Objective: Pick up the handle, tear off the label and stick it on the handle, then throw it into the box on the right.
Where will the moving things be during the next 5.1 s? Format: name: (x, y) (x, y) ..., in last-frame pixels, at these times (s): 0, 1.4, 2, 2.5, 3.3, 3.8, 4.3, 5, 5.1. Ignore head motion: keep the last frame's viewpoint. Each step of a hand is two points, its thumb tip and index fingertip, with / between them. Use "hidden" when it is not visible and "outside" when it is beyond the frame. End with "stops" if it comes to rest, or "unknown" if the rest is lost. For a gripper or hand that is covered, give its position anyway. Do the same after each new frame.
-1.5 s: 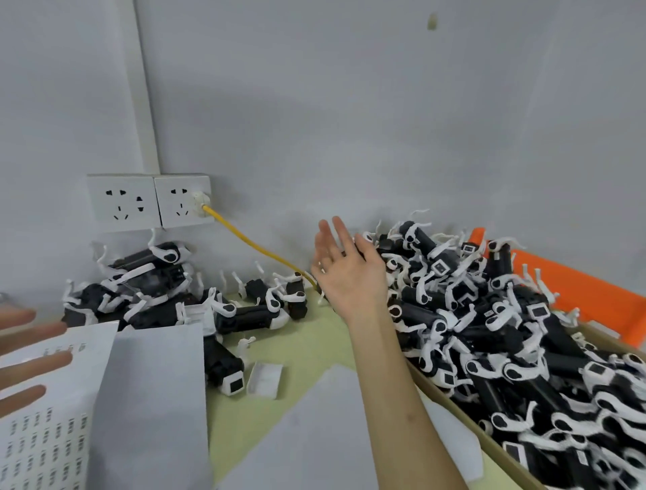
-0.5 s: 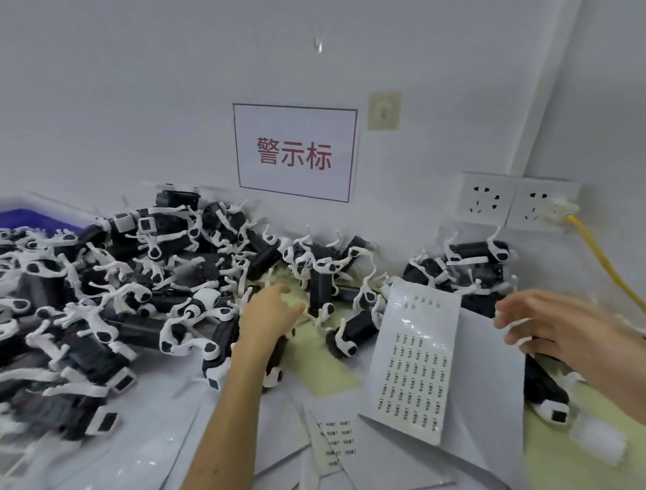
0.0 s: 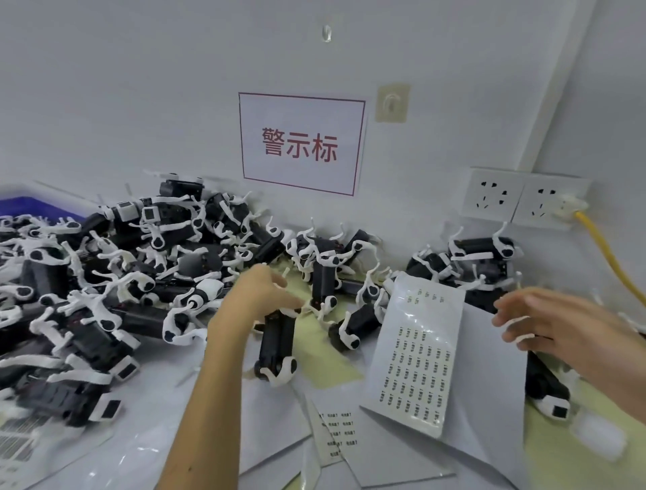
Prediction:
black and white handle: (276, 341) (501, 297) (482, 267) (457, 402) (405, 422) (421, 432) stops
glossy label sheet: (416, 356) (416, 356) (416, 356) (400, 345) (431, 285) (479, 284) (501, 291) (499, 303) (503, 317)
white paper sheet: (489, 389) (489, 389) (489, 389) (467, 336) (509, 339) hidden hidden hidden hidden
small white label: hidden hidden hidden hidden (396, 239) (463, 243) (508, 259) stops
left hand: (301, 302)/(288, 284) (466, 259)/(487, 252) (436, 224)/(460, 230) (410, 319)/(385, 290) (392, 248)/(393, 239) (449, 249)/(453, 246) (501, 249)/(506, 257) (505, 254)/(515, 271) (498, 254)/(507, 269)
right hand: (528, 297)/(494, 300) (497, 279)/(478, 287) (506, 281)/(479, 247) (472, 391)/(438, 369) (421, 431)/(391, 387) (491, 270)/(490, 249) (502, 267)/(507, 254) (513, 268)/(518, 272) (514, 269)/(517, 274)

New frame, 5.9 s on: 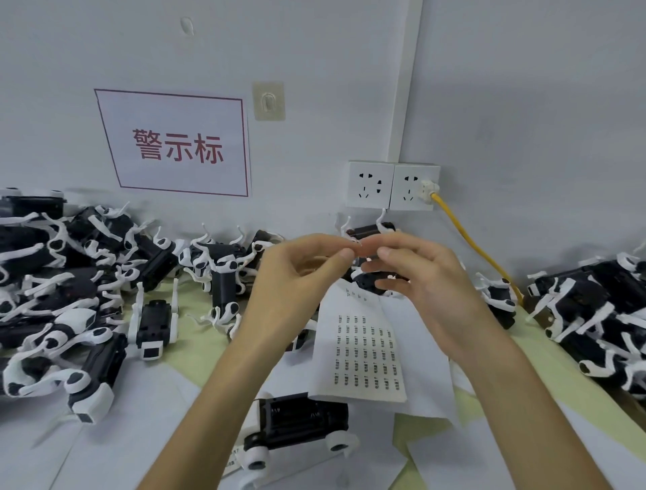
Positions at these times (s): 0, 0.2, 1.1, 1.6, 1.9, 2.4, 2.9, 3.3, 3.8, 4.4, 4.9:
black and white handle: (297, 421) (297, 421) (297, 421) (296, 424) (292, 363) (283, 251) (325, 263) (333, 267) (333, 268) (339, 278) (343, 289)
small white label: (357, 249) (349, 251) (355, 251) (351, 261) (358, 255) (371, 244) (348, 245) (352, 246) (354, 246) hidden hidden
left hand: (348, 253)/(360, 249) (349, 253)/(346, 244) (350, 260)/(358, 247) (313, 424)/(317, 358) unknown
right hand: (379, 253)/(360, 247) (373, 256)/(355, 252) (359, 250)/(360, 252) (350, 264)/(353, 264) (333, 322)/(333, 323) (375, 250)/(367, 256) (352, 245)/(347, 248) (356, 242)/(348, 244) (359, 241)/(351, 244) (353, 249)/(364, 276) (358, 263)/(368, 285)

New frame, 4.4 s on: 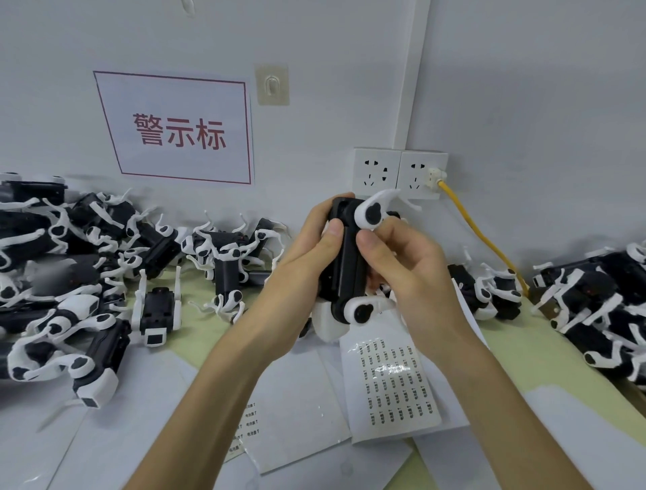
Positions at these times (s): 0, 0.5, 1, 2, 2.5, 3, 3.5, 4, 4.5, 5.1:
black and white handle: (347, 263) (351, 274) (353, 276) (345, 340) outside hidden hidden hidden hidden hidden
black and white handle: (263, 313) (263, 313) (263, 313) (263, 313) (263, 313) (283, 299) (240, 301) (286, 225) (359, 253) (331, 261)
left hand: (337, 224)/(363, 204) (370, 244)/(371, 231) (373, 251)/(377, 243) (378, 305)/(385, 306) unknown
right hand: (361, 234)/(371, 263) (365, 249)/(376, 271) (369, 261)/(384, 281) (370, 324)/(353, 295) (639, 215)/(563, 203) (542, 227)/(511, 219) (504, 233)/(482, 229) (398, 244)/(395, 210) (348, 271)/(336, 240) (345, 301)/(331, 268)

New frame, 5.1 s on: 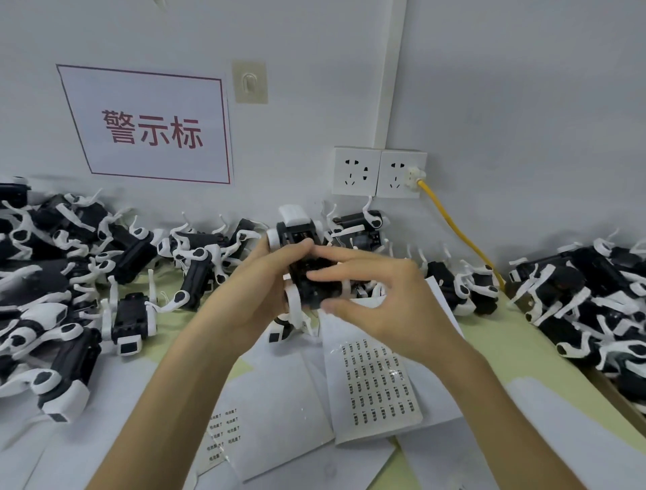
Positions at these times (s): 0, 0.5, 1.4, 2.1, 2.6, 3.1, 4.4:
black and white handle: (308, 265) (262, 265) (250, 266) (280, 251) (283, 251) (286, 253) (298, 256)
glossy label sheet: (369, 370) (367, 369) (391, 311) (334, 312) (334, 312) (332, 314) (341, 322)
white paper sheet: (434, 374) (434, 378) (353, 393) (379, 371) (387, 365) (385, 369) hidden
small white label: hidden hidden (371, 249) (331, 251) (338, 251) (341, 255) (346, 253)
left hand: (311, 243)/(318, 244) (290, 236)/(288, 242) (270, 251)/(257, 248) (326, 272)/(304, 239) (327, 275)/(313, 235) (330, 278)/(312, 237) (333, 244)/(327, 236)
right hand: (326, 304)/(310, 271) (368, 314)/(382, 292) (410, 271)/(387, 238) (345, 262)/(358, 220) (338, 259)/(344, 241) (342, 258)/(348, 260) (360, 250)/(360, 254)

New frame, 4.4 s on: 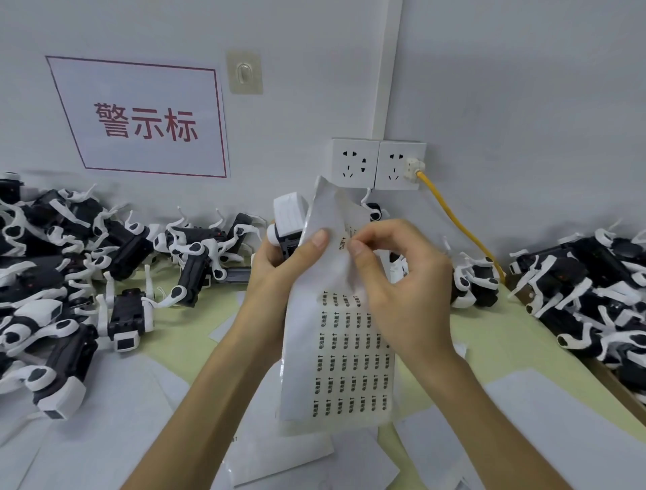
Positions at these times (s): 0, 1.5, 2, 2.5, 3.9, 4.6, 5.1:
black and white handle: (291, 242) (290, 244) (275, 238) (289, 244) (280, 259) (287, 266) (304, 270)
glossy label sheet: (339, 313) (337, 317) (327, 300) (300, 386) stops
white paper sheet: hidden hidden (388, 338) (373, 371) stops
small white label: (343, 243) (344, 245) (375, 223) hidden (385, 391) (375, 312) (371, 273)
left hand: (330, 234)/(324, 228) (331, 269)/(314, 230) (315, 231)/(290, 225) (304, 211)/(310, 201) (307, 239)/(304, 231) (308, 241)/(319, 234) (320, 235)/(346, 240)
right hand: (358, 241)/(358, 245) (351, 248)/(351, 247) (382, 226)/(376, 216) (376, 232)/(373, 203) (381, 391)/(403, 362) (365, 298)/(371, 311) (369, 259)/(374, 279)

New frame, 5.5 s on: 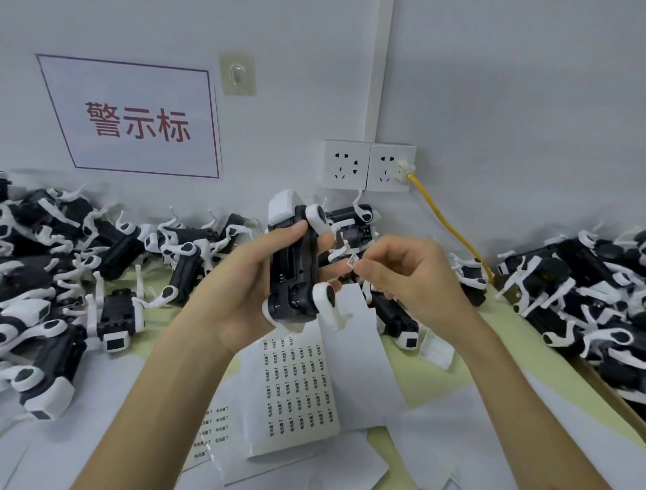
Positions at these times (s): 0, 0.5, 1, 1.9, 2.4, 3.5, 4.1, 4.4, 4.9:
black and white handle: (293, 265) (291, 254) (289, 246) (328, 222) (361, 232) (327, 251) stops
small white label: (353, 262) (347, 246) (350, 247) (408, 173) (435, 168) (356, 235) stops
left hand: (309, 230)/(329, 229) (311, 225)/(321, 215) (292, 216)/(308, 205) (304, 215)/(331, 206) (327, 233)/(317, 217) (348, 254)/(347, 237) (357, 260)/(349, 239) stops
right hand: (355, 263)/(362, 273) (347, 249)/(345, 255) (357, 232)/(359, 227) (332, 241)/(402, 178) (378, 220)/(429, 170) (359, 233)/(358, 241) (352, 235)/(349, 246) stops

